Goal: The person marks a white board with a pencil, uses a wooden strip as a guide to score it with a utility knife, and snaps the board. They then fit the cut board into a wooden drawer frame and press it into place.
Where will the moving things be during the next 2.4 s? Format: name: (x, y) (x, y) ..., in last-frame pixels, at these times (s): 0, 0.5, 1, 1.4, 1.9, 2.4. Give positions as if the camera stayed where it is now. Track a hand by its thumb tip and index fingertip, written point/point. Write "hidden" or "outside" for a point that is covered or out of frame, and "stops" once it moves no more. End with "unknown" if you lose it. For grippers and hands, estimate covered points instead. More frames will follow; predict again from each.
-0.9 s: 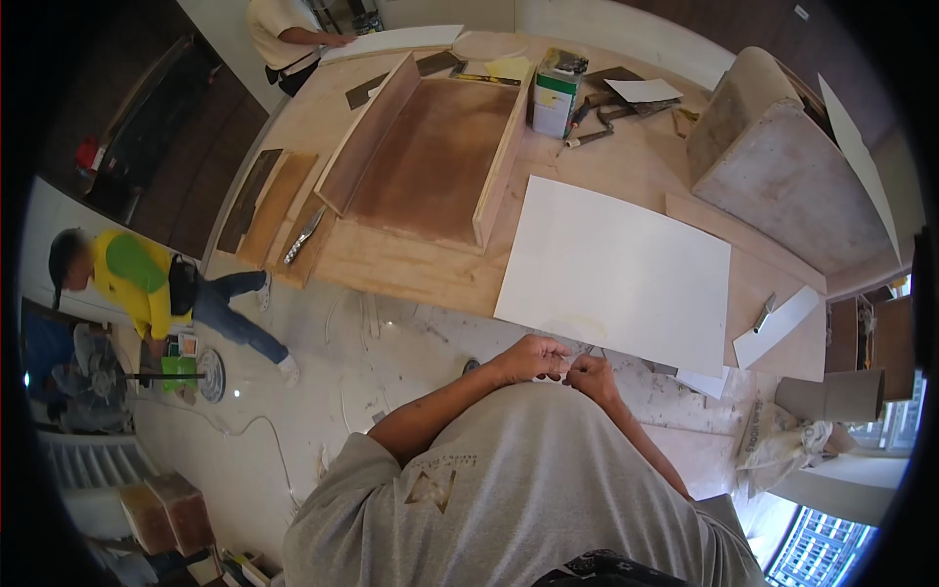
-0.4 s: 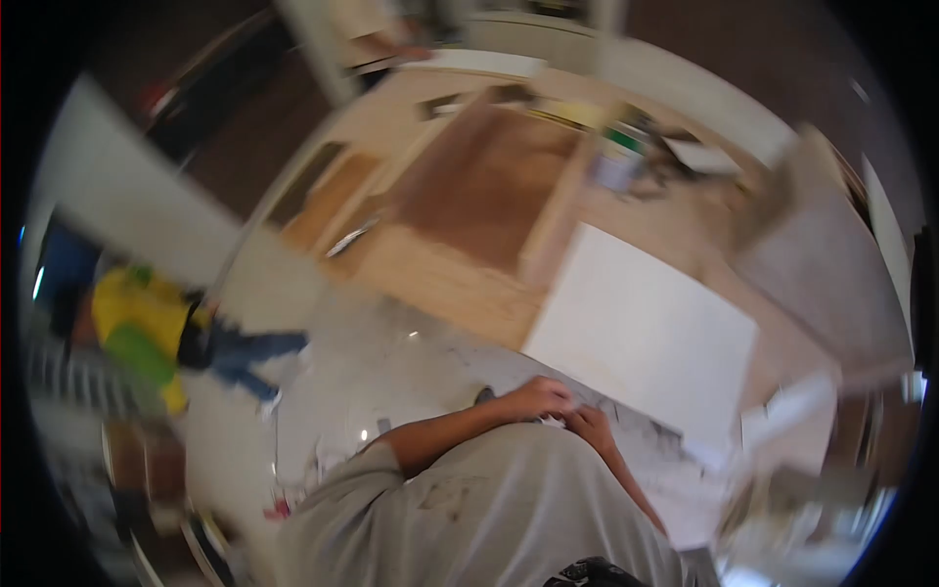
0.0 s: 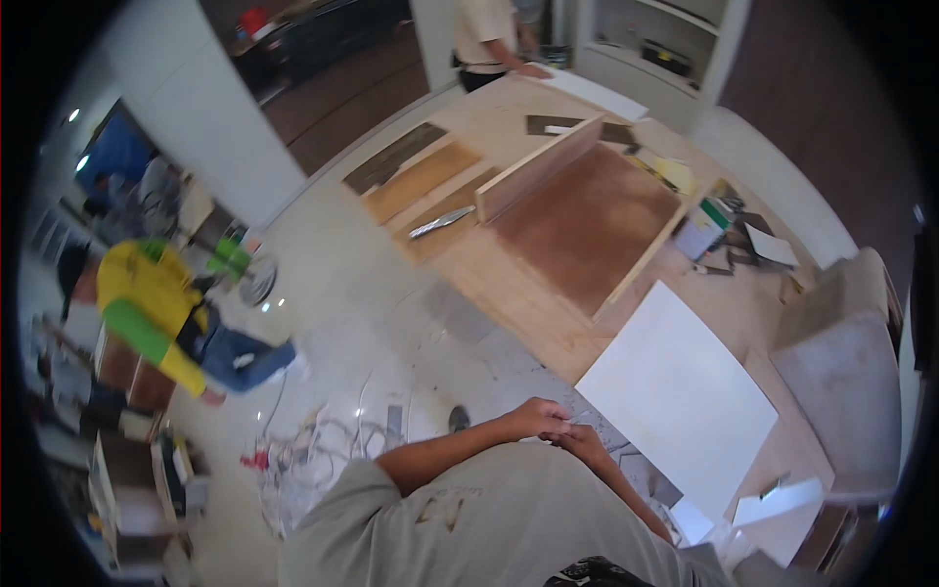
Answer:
small white scrap: (559, 433) (446, 372) (390, 337) (360, 291) (406, 282) (477, 405)
left hand: (566, 427)/(568, 421) (436, 358)/(450, 360) (375, 318)/(384, 317) (347, 280)/(352, 275) (387, 270)/(401, 271) (478, 383)/(490, 393)
right hand: (553, 436)/(549, 437) (445, 372)/(459, 382) (399, 330)/(405, 329) (361, 289)/(371, 291) (406, 291)/(410, 289) (477, 412)/(488, 410)

